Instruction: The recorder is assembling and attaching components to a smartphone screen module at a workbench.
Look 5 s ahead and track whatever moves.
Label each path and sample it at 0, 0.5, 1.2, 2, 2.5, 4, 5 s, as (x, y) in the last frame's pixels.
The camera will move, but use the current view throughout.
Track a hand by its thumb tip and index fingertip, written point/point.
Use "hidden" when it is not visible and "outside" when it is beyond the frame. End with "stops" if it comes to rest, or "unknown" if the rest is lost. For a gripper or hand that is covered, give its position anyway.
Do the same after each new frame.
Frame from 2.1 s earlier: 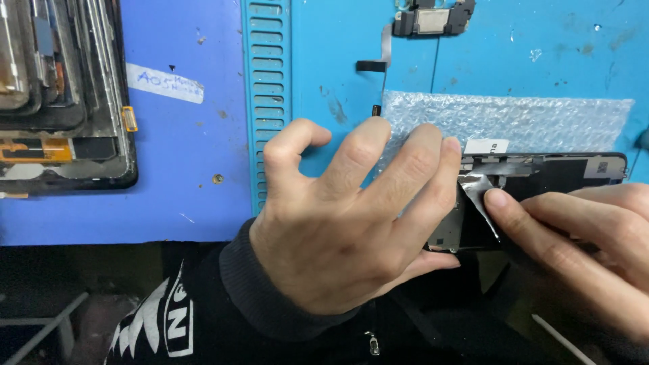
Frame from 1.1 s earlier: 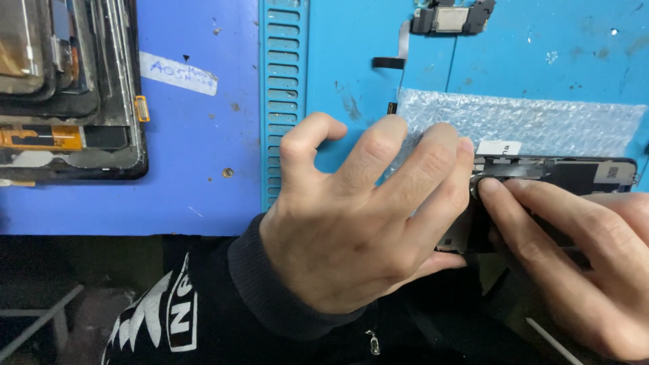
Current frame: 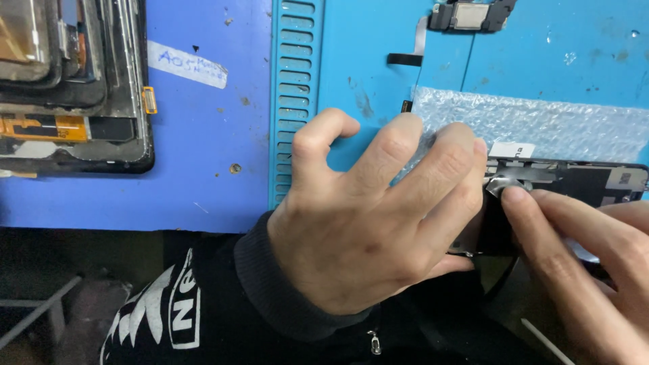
right hand: (522, 256)/(505, 194) (565, 236)/(516, 197) (605, 237)/(526, 221) (582, 231)/(530, 225) (578, 236)/(515, 216) (566, 243)/(518, 219) (581, 237)/(518, 217)

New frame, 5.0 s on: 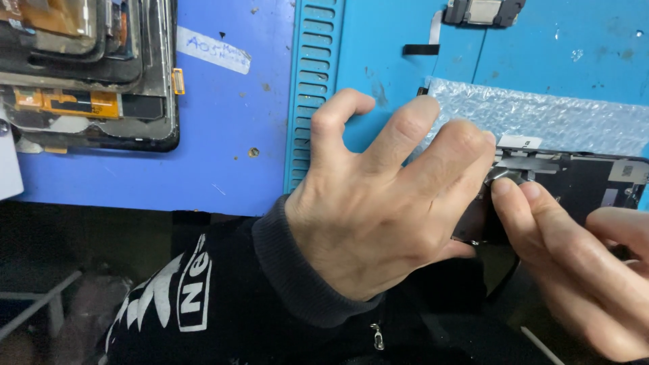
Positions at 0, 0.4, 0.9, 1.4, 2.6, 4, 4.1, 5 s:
left hand: (472, 247)/(471, 145) (472, 245)/(465, 152) (474, 252)/(473, 147) (470, 247)/(471, 145) (474, 234)/(455, 154) (464, 244)/(464, 151) (463, 243)/(465, 150) (459, 241)/(459, 145)
right hand: (586, 227)/(524, 208) (574, 235)/(529, 212) (573, 225)/(512, 206) (571, 223)/(516, 207) (568, 225)/(513, 206) (573, 237)/(517, 202) (575, 240)/(516, 205) (567, 243)/(511, 199)

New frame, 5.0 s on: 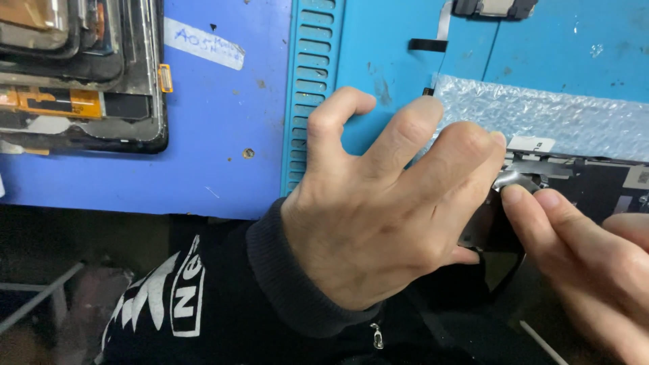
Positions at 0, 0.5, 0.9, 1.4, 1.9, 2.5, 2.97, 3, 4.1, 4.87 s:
black smartphone screen module: (561, 205) (572, 205) (571, 205) (570, 205) (568, 205) (572, 206) stops
left hand: (469, 250)/(476, 149) (474, 246)/(481, 152) (473, 248)/(481, 153) (473, 234)/(470, 162) (474, 236)/(466, 167) (472, 225)/(458, 171) (472, 226)/(451, 178) (475, 225)/(455, 174) (484, 253)/(470, 165) (480, 242)/(479, 162)
right hand: (580, 252)/(524, 205) (549, 257)/(521, 193) (532, 240)/(523, 192) (583, 265)/(539, 195) (574, 255)/(533, 212) (572, 247)/(532, 213) (623, 221)/(552, 217) (624, 220)/(553, 218) (594, 254)/(541, 220) (622, 243)/(553, 222)

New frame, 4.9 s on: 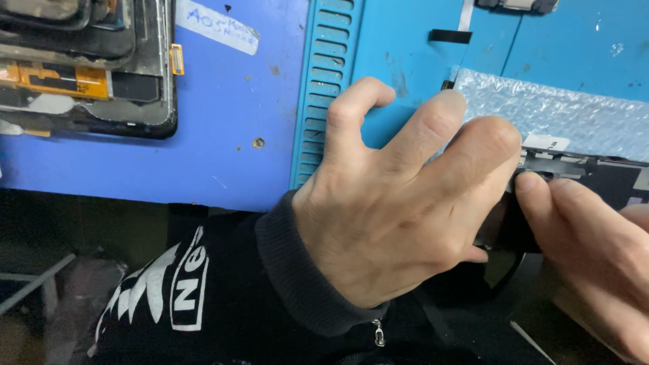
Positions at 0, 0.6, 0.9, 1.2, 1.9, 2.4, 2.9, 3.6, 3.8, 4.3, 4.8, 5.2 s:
left hand: (479, 237)/(480, 157) (482, 234)/(461, 173) (476, 232)/(461, 175) (477, 238)/(462, 172) (475, 238)/(477, 160) (462, 218)/(462, 169) (465, 208)/(464, 171) (459, 200)/(454, 161) (442, 174)/(436, 135) (465, 208)/(454, 159) (472, 222)/(463, 164) (476, 237)/(478, 152)
right hand: (615, 240)/(549, 220) (596, 217)/(542, 206) (607, 209)/(543, 209) (579, 244)/(537, 217) (586, 253)/(544, 220) (596, 241)/(545, 209) (555, 260)/(530, 196) (556, 261)/(529, 190) (557, 271)/(523, 191) (548, 248)/(524, 179) (547, 259)/(534, 183) (564, 264)/(529, 190)

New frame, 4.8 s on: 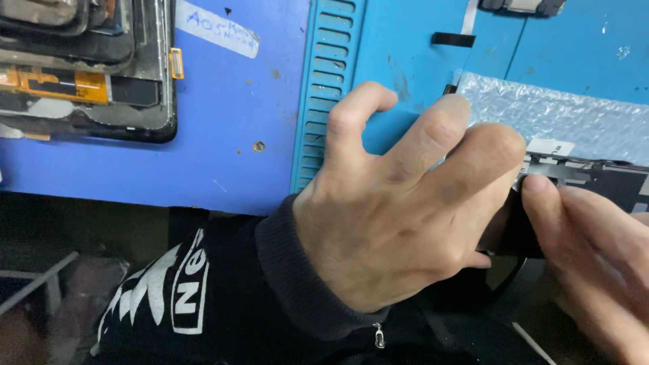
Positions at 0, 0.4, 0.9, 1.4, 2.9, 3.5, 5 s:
black smartphone screen module: (575, 210) (575, 213) (601, 227) (626, 220) (609, 225) (613, 229) (603, 224)
thin flexible silver-gray strip: (520, 184) (517, 188) (557, 291) (610, 307) (605, 272) (566, 293) (570, 246)
left hand: (474, 237)/(464, 179) (477, 251)/(479, 167) (532, 270)/(497, 172) (518, 297)/(481, 220) (493, 278)/(534, 158) (506, 274)/(533, 156) (513, 235)/(549, 190)
right hand: (551, 272)/(537, 196) (569, 276)/(533, 202) (579, 328)/(590, 289) (556, 287)/(607, 273) (623, 300)/(631, 242) (578, 316)/(576, 265) (605, 245)/(588, 212)

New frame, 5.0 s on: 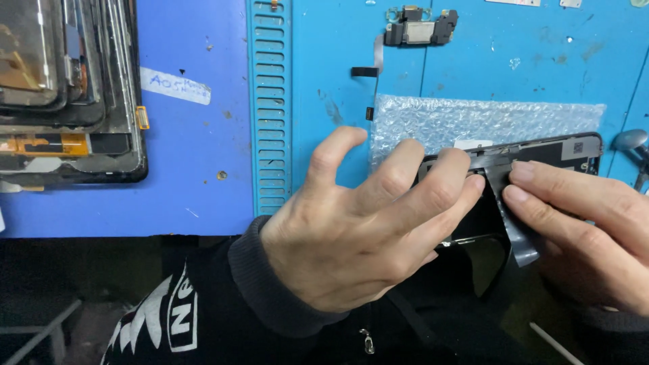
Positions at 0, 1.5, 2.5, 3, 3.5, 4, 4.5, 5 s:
black smartphone screen module: (509, 191) (494, 187) (490, 191) (492, 191) (493, 194) (486, 193) (493, 193) (485, 194)
thin flexible silver-gray strip: (511, 217) (494, 217) (469, 188) (465, 185) (464, 185) (459, 191) (464, 186) (455, 182)
left hand: (446, 212)/(465, 169) (431, 206)/(435, 175) (436, 211)/(411, 196) (430, 212)/(414, 196) (432, 216)/(422, 197) (430, 264)/(414, 207) (426, 248)/(402, 182) (425, 251)/(397, 181)
right hand: (542, 212)/(516, 184) (519, 220)/(494, 184) (515, 248)/(480, 187) (508, 250)/(475, 187) (500, 240)/(473, 188) (506, 252)/(468, 193) (501, 241)/(467, 195) (478, 252)/(454, 187)

